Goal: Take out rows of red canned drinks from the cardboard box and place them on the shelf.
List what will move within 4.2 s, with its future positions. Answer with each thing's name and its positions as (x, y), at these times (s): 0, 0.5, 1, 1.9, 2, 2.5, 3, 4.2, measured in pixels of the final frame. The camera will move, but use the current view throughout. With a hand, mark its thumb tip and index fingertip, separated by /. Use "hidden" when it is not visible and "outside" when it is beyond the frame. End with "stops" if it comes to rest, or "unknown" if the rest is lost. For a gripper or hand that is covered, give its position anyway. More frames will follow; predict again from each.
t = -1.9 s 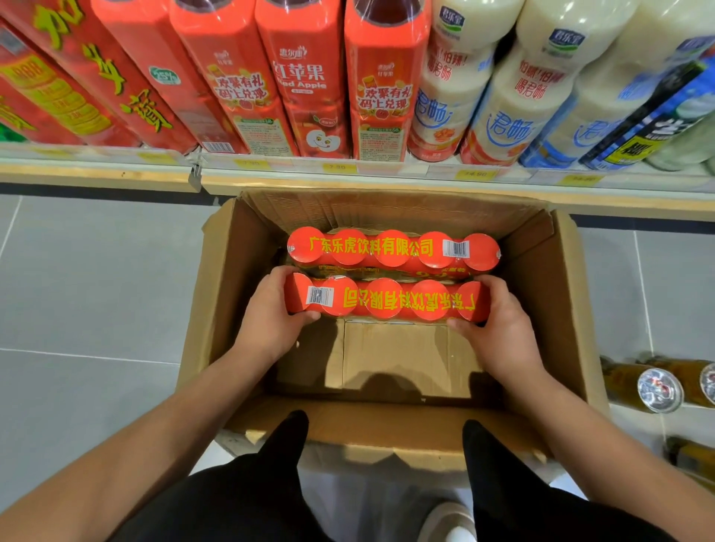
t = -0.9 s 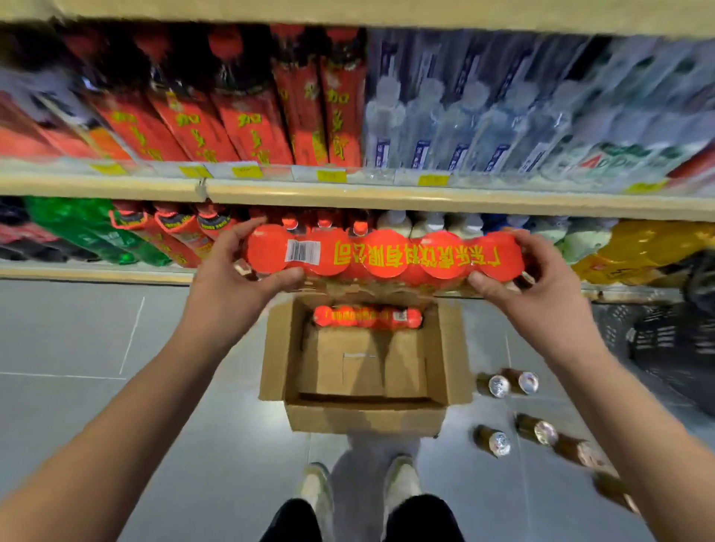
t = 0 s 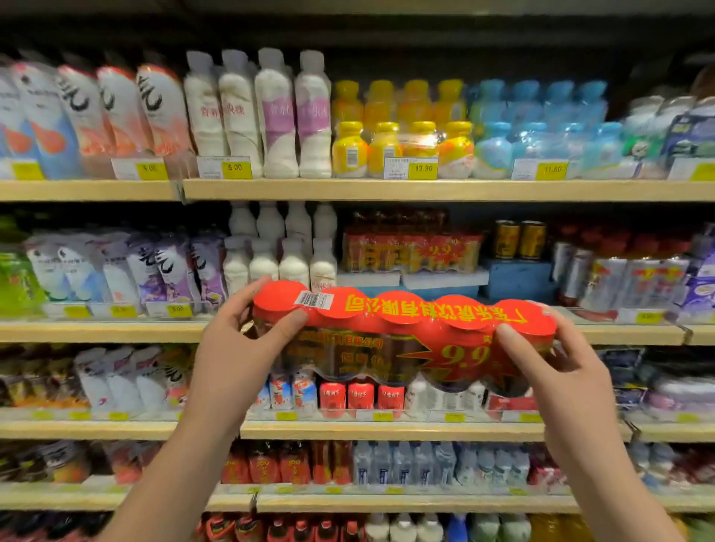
red shrink-wrapped row of cans: (404, 334) (426, 307) (441, 306) (413, 274) (416, 270) (427, 264) (421, 270) (423, 289)
left hand: (303, 317)/(276, 275) (328, 296)/(294, 251) (358, 290)/(318, 250) (351, 259)/(321, 238) (354, 257)/(325, 238) (369, 252)/(338, 239) (376, 255)/(339, 249) (375, 278)/(351, 268)
right hand: (509, 333)/(525, 303) (533, 296)/(542, 271) (536, 294)/(546, 277) (480, 257)/(494, 246) (483, 252)/(498, 239) (484, 244)/(496, 234) (473, 253)/(483, 250) (465, 278)/(481, 272)

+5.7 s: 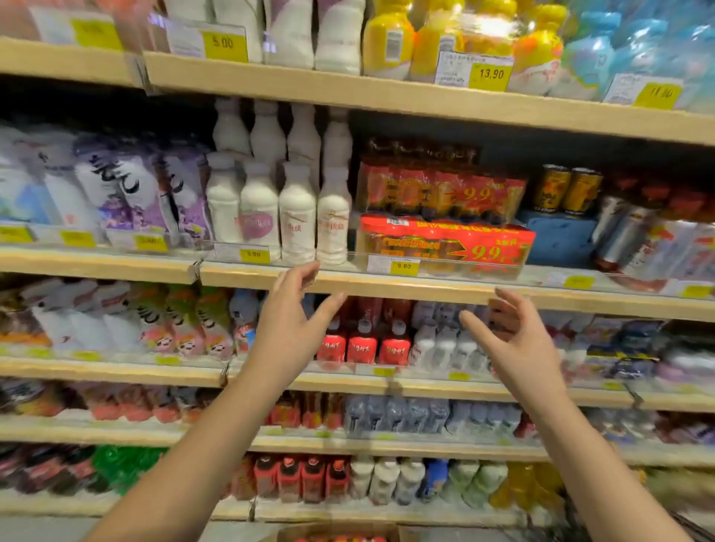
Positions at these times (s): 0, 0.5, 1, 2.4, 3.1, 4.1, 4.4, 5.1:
red shrink-wrapped row of cans: (341, 539) (341, 539) (341, 539) outside outside outside (352, 521) (409, 367)
left hand: (340, 291)/(317, 259) (314, 425)/(297, 393) (318, 516)/(302, 494) outside/(299, 538) outside/(299, 540) outside/(299, 529) (308, 528)/(298, 497) (306, 350)/(281, 308)
right hand: (464, 313)/(494, 285) (409, 446)/(430, 412) (376, 515)/(391, 492) outside outside outside (387, 535)/(401, 512) (503, 400)/(524, 361)

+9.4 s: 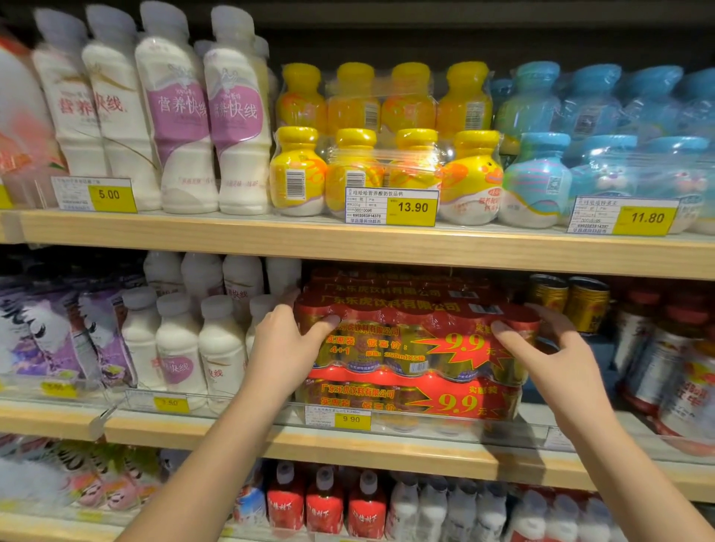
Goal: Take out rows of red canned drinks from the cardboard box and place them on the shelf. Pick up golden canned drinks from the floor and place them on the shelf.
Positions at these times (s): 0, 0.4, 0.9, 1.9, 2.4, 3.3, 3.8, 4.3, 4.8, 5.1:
red shrink-wrapped row of cans: (413, 341) (413, 340) (411, 340) (412, 324) stops
left hand: (333, 312)/(301, 330) (333, 312)/(302, 330) (331, 312)/(302, 330) (381, 317)/(337, 275) (650, 494)/(566, 386) unknown
right hand: (496, 325)/(525, 301) (496, 326)/(528, 303) (496, 327)/(528, 303) (541, 346)/(570, 306) outside unknown

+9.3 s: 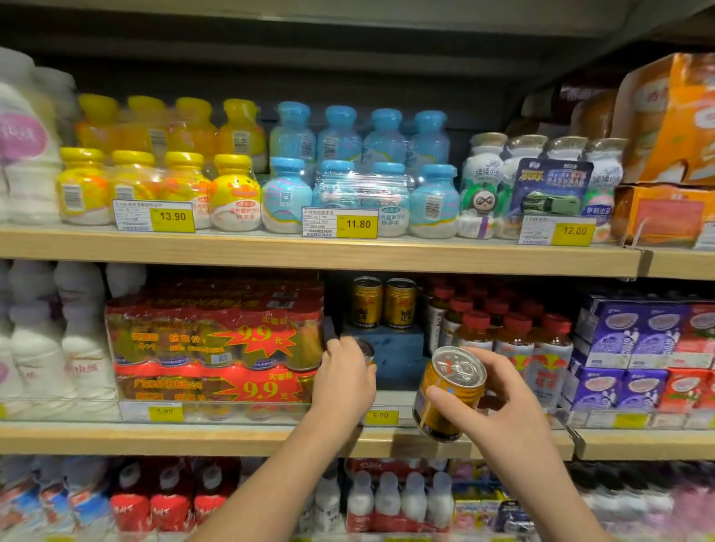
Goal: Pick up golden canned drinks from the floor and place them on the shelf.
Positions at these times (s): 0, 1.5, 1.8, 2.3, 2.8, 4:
golden drink can: (361, 360) (339, 376) (339, 376) (339, 376) (339, 376) hidden
golden drink can: (449, 393) (394, 360) (383, 373) (378, 378) (346, 385) hidden
left hand: (376, 360)/(352, 339) (342, 367)/(334, 324) (311, 381)/(304, 335) (301, 384)/(291, 335) (344, 389)/(337, 340) outside
right hand: (430, 397)/(454, 355) (377, 354)/(402, 328) (368, 370)/(395, 350) (363, 371)/(397, 348) (387, 382)/(419, 334) outside

